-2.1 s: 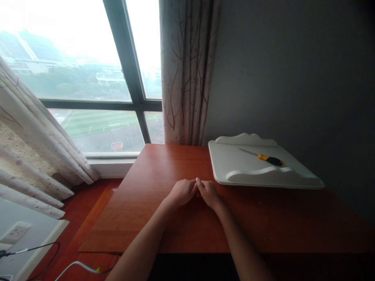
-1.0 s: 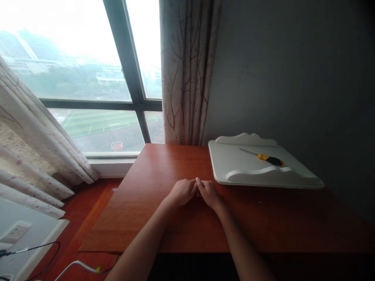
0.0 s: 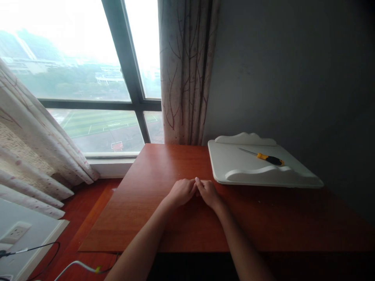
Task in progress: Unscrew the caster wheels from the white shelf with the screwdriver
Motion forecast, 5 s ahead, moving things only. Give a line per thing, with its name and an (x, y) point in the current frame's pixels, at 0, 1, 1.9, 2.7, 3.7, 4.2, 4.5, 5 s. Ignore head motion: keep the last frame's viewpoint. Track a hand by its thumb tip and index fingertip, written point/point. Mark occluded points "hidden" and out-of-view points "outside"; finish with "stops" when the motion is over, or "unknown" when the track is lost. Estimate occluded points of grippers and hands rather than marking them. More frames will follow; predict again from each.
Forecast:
white shelf with caster wheels: (259, 162) (259, 162) (259, 162) (259, 162) (259, 162) (259, 162) (255, 161) (237, 162)
left hand: (198, 183)/(196, 193) (199, 184)/(195, 193) (199, 184)/(196, 193) (199, 183)/(196, 194) (202, 184)/(201, 187) (213, 165)/(211, 164) unknown
right hand: (196, 178)/(198, 195) (196, 178)/(197, 195) (196, 178)/(196, 195) (195, 178)/(198, 195) (235, 192)/(229, 195) (311, 175)/(308, 169) (303, 179)/(298, 171) (281, 183)/(278, 174)

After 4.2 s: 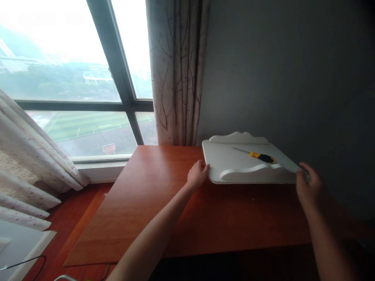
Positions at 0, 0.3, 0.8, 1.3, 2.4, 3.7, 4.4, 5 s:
white shelf with caster wheels: (249, 160) (248, 160) (231, 162) (222, 168) (194, 180) stops
yellow and black screwdriver: (257, 155) (257, 155) (257, 155) (257, 155) (257, 155) (203, 173) (261, 176) hidden
right hand: (300, 172)/(298, 165) (294, 176)/(288, 168) (273, 181)/(270, 172) (266, 189)/(262, 180) (240, 216)/(236, 200) (204, 175)/(203, 171) (256, 178)/(257, 176) (268, 201)/(258, 192)

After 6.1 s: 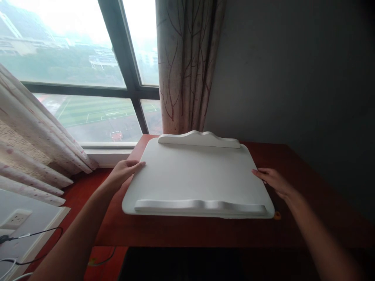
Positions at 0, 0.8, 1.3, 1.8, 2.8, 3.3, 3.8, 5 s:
white shelf with caster wheels: (198, 174) (195, 168) (193, 170) stops
yellow and black screwdriver: (276, 212) (276, 212) (276, 212) (276, 212) (284, 195) (289, 186) (331, 198) (261, 189)
left hand: (145, 168)/(144, 170) (129, 169)/(127, 152) (132, 170)/(132, 159) (134, 168)/(136, 157) (110, 205)/(114, 197) (179, 219)/(181, 196) stops

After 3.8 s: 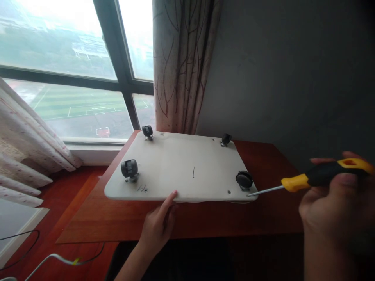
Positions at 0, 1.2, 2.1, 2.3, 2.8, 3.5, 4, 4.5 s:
yellow and black screwdriver: (305, 181) (249, 173) (247, 174) (249, 176) (245, 175) (244, 174) (256, 174) (265, 170)
left hand: (171, 212)/(174, 193) (172, 213)/(174, 192) (171, 213)/(174, 193) (171, 213)/(174, 193) (171, 213)/(174, 193) (171, 214)/(174, 193) (232, 218)/(223, 191) (234, 210)/(228, 190)
right hand: (342, 176)/(346, 155) (268, 163)/(268, 150) (283, 156)/(279, 150) (296, 159)/(282, 154) (283, 159)/(277, 155) (281, 157)/(270, 153) (271, 159)/(258, 144) (265, 160)/(261, 136)

